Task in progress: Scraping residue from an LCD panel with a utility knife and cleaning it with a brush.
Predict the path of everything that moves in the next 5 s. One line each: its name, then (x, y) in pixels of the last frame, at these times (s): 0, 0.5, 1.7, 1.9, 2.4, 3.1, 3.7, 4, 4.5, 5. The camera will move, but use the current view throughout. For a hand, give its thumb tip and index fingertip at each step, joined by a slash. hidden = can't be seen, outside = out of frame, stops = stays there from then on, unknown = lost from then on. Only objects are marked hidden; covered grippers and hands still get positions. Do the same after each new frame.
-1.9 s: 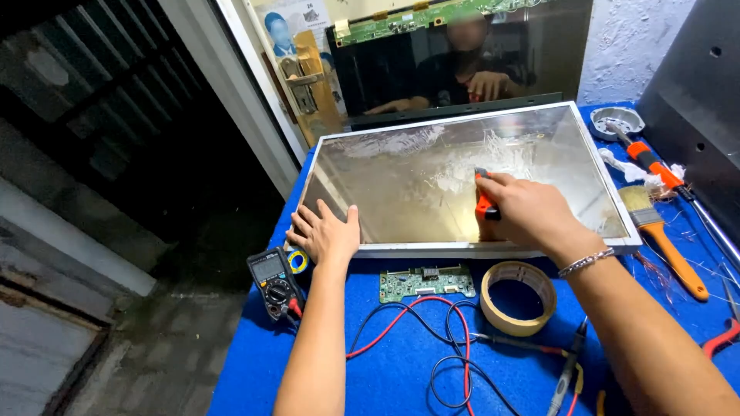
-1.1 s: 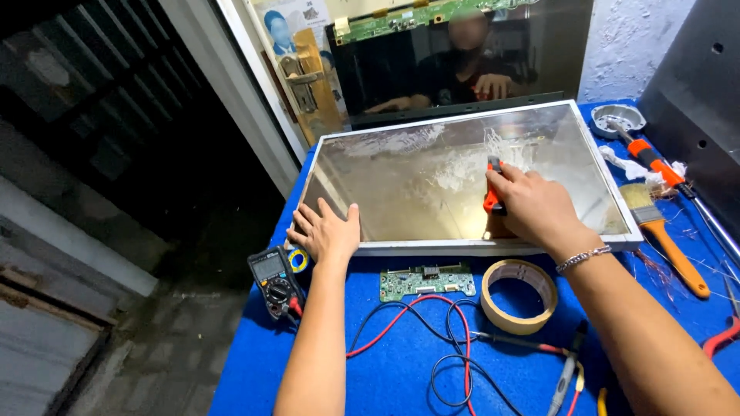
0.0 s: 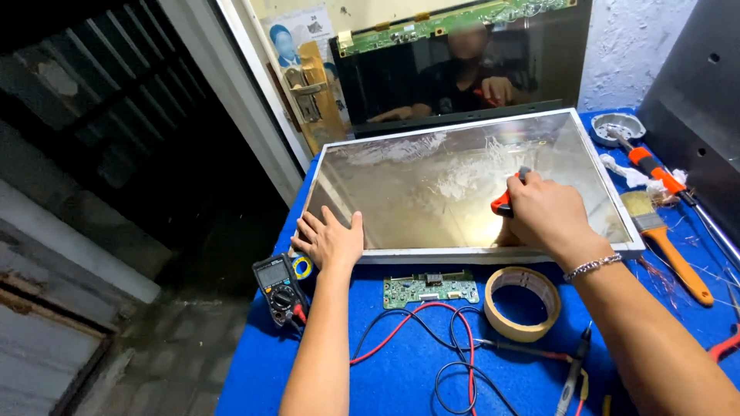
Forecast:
orange utility knife: (508, 198) (509, 195) (487, 202) (484, 207) (481, 204) (486, 207) (482, 207) (481, 204) (483, 204) (491, 203)
right hand: (525, 218)/(518, 189) (524, 213)/(518, 189) (508, 226)/(492, 189) (503, 231)/(489, 197) (498, 229)/(483, 193) (500, 231)/(491, 195) (489, 240)/(486, 194) (493, 234)/(484, 194) (499, 225)/(480, 186) (507, 228)/(492, 193)

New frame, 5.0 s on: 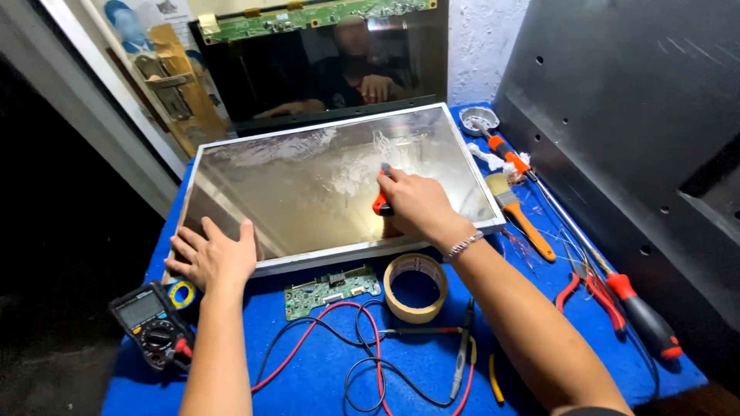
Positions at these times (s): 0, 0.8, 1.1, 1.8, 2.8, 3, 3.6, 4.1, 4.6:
orange utility knife: (383, 194) (393, 185) (404, 177) (478, 150) (514, 270) stops
paintbrush with orange handle: (517, 213) (517, 213) (517, 213) (517, 213) (531, 181) (454, 167) (401, 114) (423, 140) (429, 116)
right hand: (400, 216)/(384, 185) (420, 208)/(396, 171) (430, 201)/(410, 164) (466, 158)/(470, 130) (536, 198)/(545, 192) (455, 189)/(458, 177) (418, 130)/(410, 113) (426, 145)/(423, 144) (425, 111)/(434, 115)

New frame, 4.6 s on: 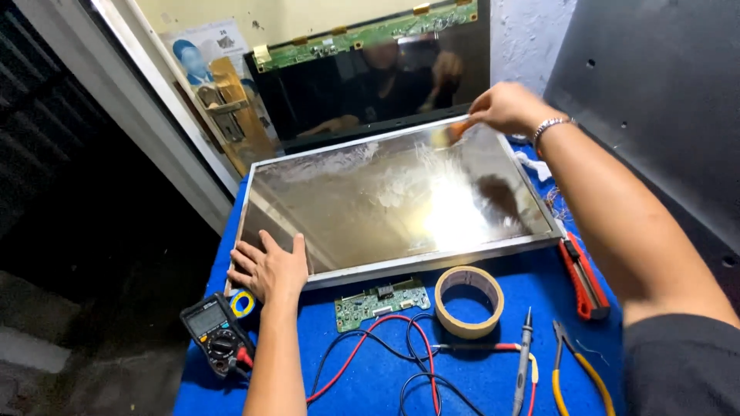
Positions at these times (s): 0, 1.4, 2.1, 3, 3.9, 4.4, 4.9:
paintbrush with orange handle: (466, 125) (326, 201) (269, 191) (493, 181) (369, 257) (373, 181) (292, 187)
right hand: (463, 120)/(471, 123) (335, 195)/(331, 197) (267, 190)/(274, 195) (501, 191)/(498, 191) (391, 249)/(375, 254) (377, 179)/(381, 171) (288, 186)/(282, 179)

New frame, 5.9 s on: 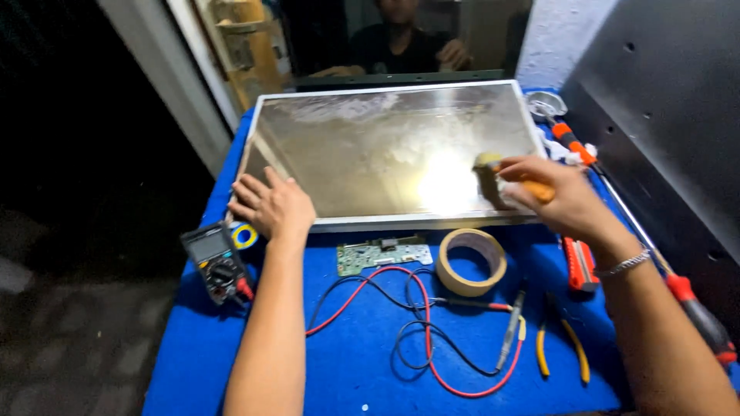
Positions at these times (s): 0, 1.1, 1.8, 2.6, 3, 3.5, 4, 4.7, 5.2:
orange utility knife: (579, 259) (579, 259) (588, 216) (601, 173) (559, 185) (554, 183) (544, 172) (555, 160) (555, 173)
paintbrush with orange handle: (515, 179) (649, 256) stops
right hand: (508, 192)/(501, 178) (567, 204)/(571, 204) (579, 185)/(587, 193) (589, 140)/(603, 122) (544, 154)/(558, 130) (543, 159)/(556, 142) (552, 176)/(543, 139) (541, 166)/(545, 135) (511, 174)/(523, 152)

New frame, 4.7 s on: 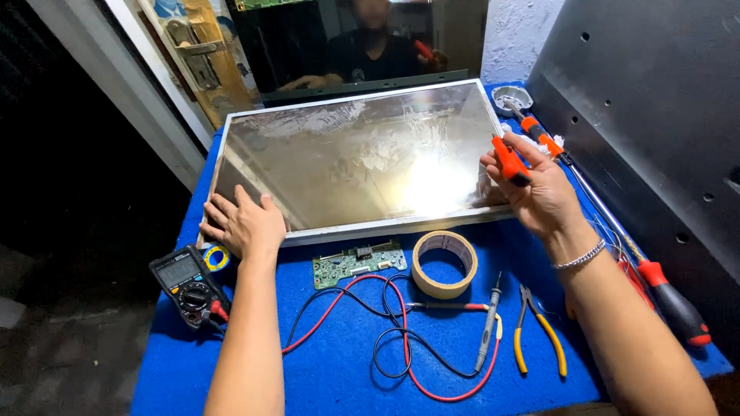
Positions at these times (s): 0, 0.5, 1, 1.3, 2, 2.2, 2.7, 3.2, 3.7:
orange utility knife: (509, 161) (509, 174) (488, 180) (491, 181) (489, 178) (485, 178) (479, 186) (484, 184) (485, 181)
right hand: (504, 165)/(506, 134) (475, 175)/(486, 152) (474, 184)/(478, 167) (471, 182)/(476, 166) (469, 179)/(473, 167) (475, 182)/(474, 160) (461, 189)/(466, 166) (465, 189)/(469, 166) (473, 191)/(471, 161)

